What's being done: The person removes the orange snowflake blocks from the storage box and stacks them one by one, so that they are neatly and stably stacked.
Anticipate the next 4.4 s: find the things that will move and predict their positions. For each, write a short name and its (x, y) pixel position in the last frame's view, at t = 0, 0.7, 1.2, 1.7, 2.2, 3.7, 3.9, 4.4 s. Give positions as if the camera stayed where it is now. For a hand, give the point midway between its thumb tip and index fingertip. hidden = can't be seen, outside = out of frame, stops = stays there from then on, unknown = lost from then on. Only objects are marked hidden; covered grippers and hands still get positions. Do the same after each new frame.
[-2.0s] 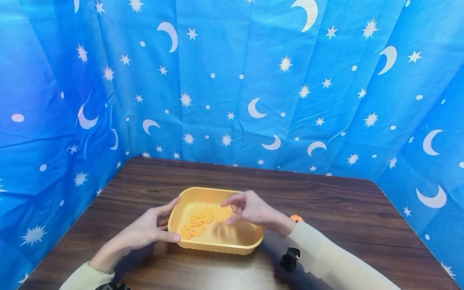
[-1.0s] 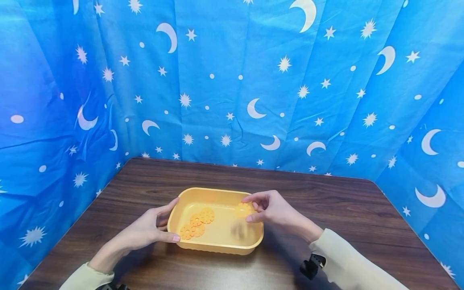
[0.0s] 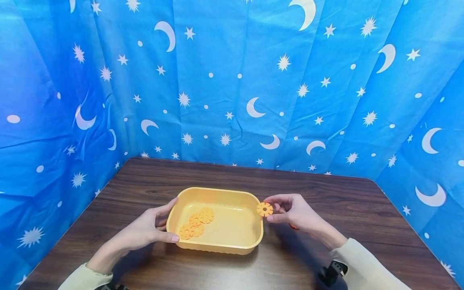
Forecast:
orange snowflake block: (265, 209) (282, 212) (293, 213) (298, 216) (298, 219) stops
right hand: (269, 210) (286, 211) (296, 213) (302, 216) (302, 219) (301, 221) (301, 219) (296, 216)

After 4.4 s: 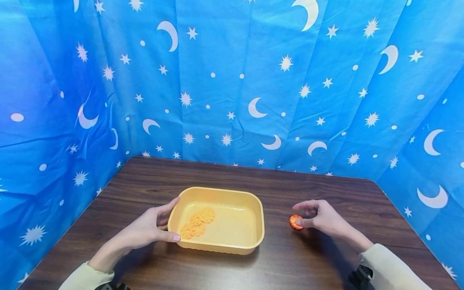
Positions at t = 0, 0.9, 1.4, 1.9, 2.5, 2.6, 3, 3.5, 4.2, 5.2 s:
orange snowflake block: (207, 214) (207, 214) (207, 214) (207, 214) (207, 214) (207, 214) (207, 214) (208, 216) (208, 219) (209, 226)
right hand: (297, 216) (263, 203) (237, 207) (223, 213) (215, 216) (215, 216) (214, 216) (212, 217) (211, 221) (212, 227)

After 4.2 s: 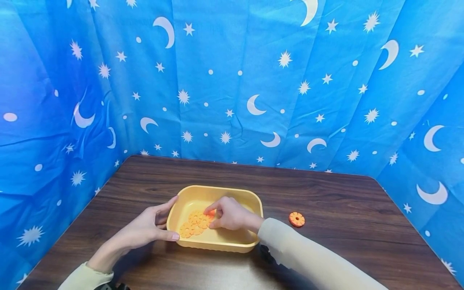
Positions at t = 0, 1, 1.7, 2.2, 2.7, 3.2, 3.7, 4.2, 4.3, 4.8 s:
orange snowflake block: (207, 217) (208, 224) (207, 222) (208, 220) (208, 217) (211, 214) (218, 211) (225, 208) (227, 208) (236, 205)
right hand: (210, 220) (211, 226) (213, 223) (213, 221) (214, 218) (217, 215) (221, 211) (229, 208) (231, 207) (241, 206)

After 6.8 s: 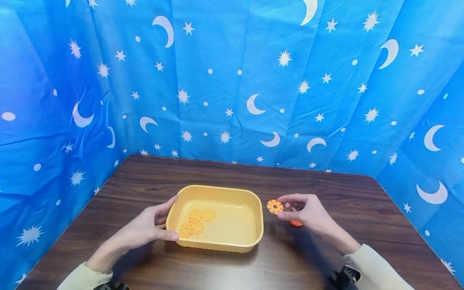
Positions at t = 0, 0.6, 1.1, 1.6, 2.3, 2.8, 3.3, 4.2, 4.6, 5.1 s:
orange snowflake block: (275, 207) (291, 210) (297, 215) stops
right hand: (280, 207) (295, 211) (302, 216) (303, 218) (303, 218) (303, 219) (303, 218) (272, 203) (253, 202) (236, 205)

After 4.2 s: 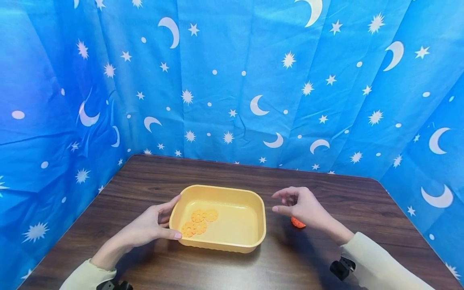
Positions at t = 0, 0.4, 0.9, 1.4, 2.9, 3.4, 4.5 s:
right hand: (275, 204) (256, 203) (238, 206) (229, 210) (219, 211) (210, 207) (202, 216)

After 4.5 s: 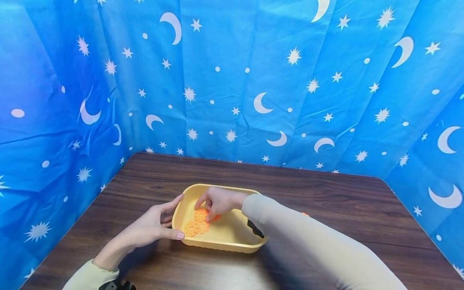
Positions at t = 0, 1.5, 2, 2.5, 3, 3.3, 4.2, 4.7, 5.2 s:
orange snowflake block: (201, 215) (201, 217) (200, 216) (198, 217) (199, 214) (199, 212) (212, 207) (219, 208) (225, 209)
right hand: (205, 215) (206, 218) (206, 216) (205, 215) (205, 213) (205, 211) (216, 207) (223, 209) (228, 209)

